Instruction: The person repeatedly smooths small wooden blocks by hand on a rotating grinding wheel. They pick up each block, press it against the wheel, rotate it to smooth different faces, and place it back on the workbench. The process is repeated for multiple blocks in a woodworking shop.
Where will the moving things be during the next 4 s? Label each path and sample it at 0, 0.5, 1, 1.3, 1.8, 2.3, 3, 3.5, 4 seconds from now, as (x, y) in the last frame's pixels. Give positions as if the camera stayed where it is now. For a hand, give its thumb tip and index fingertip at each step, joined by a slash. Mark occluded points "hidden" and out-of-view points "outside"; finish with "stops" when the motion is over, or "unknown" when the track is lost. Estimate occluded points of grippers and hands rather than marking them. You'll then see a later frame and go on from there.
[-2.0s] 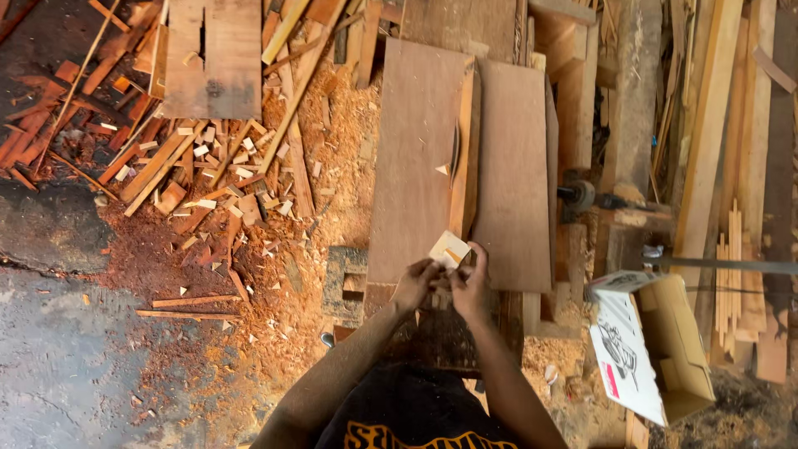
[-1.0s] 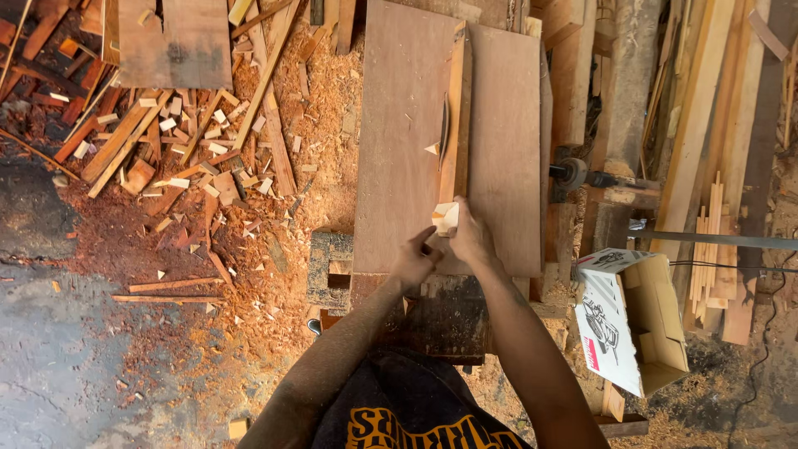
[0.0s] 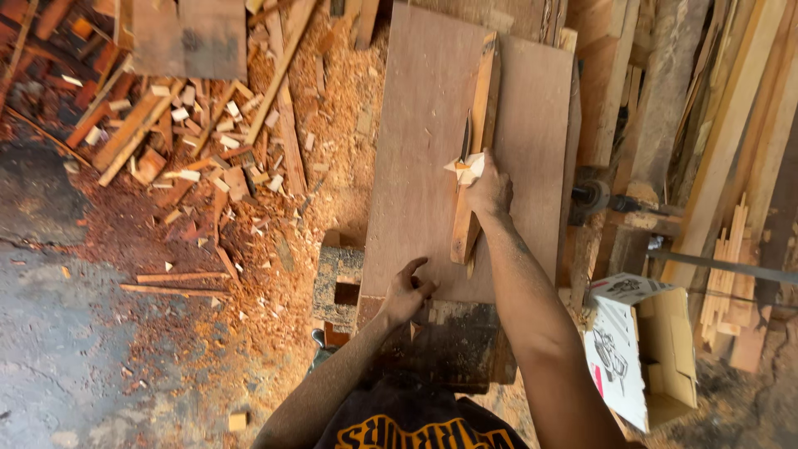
pale faceted wooden block: (469, 168) (466, 273) (466, 318) (439, 279) (396, 226) (436, 341) hidden hidden hidden
left hand: (435, 284)/(423, 258) (435, 288)/(429, 265) (434, 324)/(434, 314) (426, 265)/(428, 262) (404, 198)/(402, 201) (425, 334)/(426, 323) (379, 339)/(389, 332) (471, 373)/(483, 351) (534, 390)/(553, 366)
right hand: (472, 185)/(489, 152) (471, 287)/(487, 253) (471, 336)/(488, 299) (466, 326)/(487, 289) (476, 338)/(483, 319) (445, 344)/(453, 325) (501, 392)/(500, 388) outside (403, 380)/(396, 387)

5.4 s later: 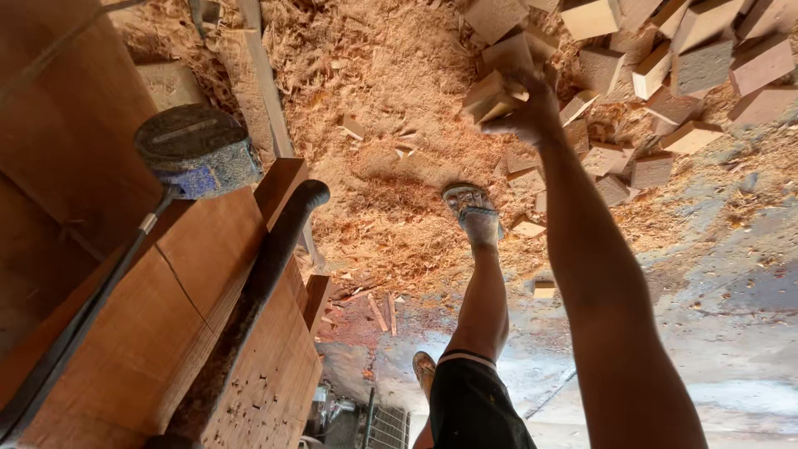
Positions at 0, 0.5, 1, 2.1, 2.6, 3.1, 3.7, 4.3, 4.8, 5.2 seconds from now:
stack of square wooden blocks: (501, 85) (494, 94) (550, 160) outside outside outside stops
right hand: (482, 129)/(503, 70) (469, 132)/(504, 79) (518, 200)/(548, 159) outside outside outside outside outside outside outside

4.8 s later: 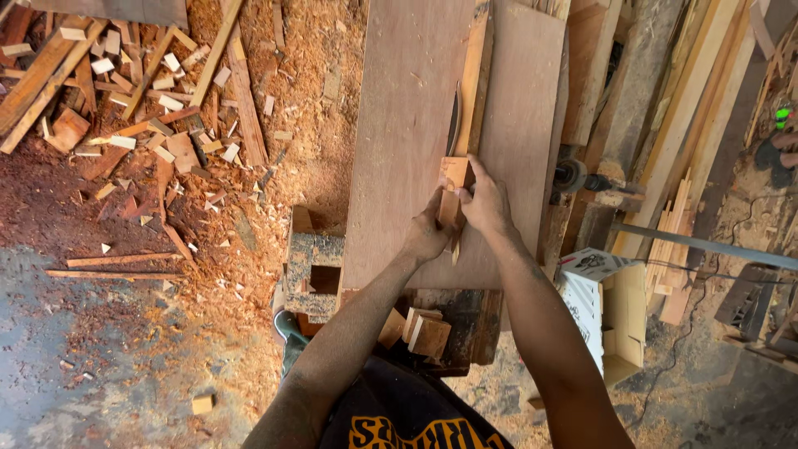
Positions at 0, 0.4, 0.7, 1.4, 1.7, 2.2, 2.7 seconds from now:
reddish-brown square wooden block: (454, 173) (462, 154) (469, 156) (456, 280) (447, 272) (408, 289) (438, 238)
left hand: (451, 228)/(435, 185) (430, 255)/(413, 222) (412, 274)/(400, 249) (430, 293)/(421, 284) (405, 268)/(419, 275) (402, 267)/(412, 268) (425, 274)/(417, 247)
right hand: (458, 193)/(472, 154) (470, 173)/(483, 134) (475, 172)/(488, 135) (447, 297)/(478, 267) (435, 289)/(468, 273) (411, 308)/(416, 258) (435, 253)/(447, 215)

